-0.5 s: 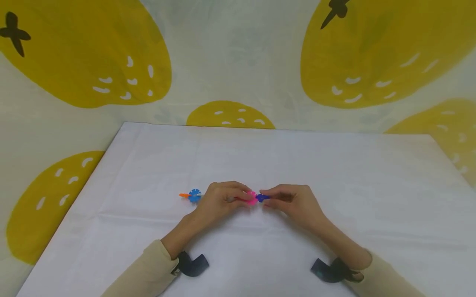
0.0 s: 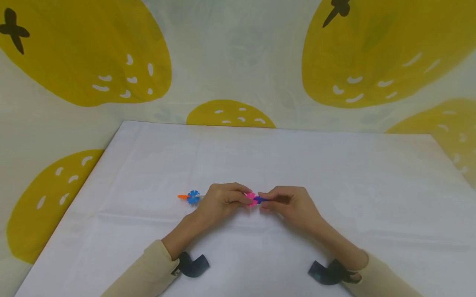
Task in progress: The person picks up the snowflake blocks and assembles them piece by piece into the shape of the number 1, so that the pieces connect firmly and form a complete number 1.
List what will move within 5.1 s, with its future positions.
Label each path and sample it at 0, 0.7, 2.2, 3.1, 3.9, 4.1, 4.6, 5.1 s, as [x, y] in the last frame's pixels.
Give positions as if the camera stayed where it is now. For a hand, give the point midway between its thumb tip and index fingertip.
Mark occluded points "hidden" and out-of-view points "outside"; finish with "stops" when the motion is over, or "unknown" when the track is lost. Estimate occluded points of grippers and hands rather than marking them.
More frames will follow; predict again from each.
multicolored snowflake block chain: [225, 199] [226, 198] [237, 181] [240, 185] [249, 185] [251, 185] [254, 184] [258, 183]
left hand: [254, 205] [256, 203] [204, 178] [217, 191] [237, 201] [241, 200] [250, 198] [256, 197]
right hand: [265, 204] [267, 200] [284, 181] [283, 171] [276, 156] [274, 152] [270, 149] [268, 148]

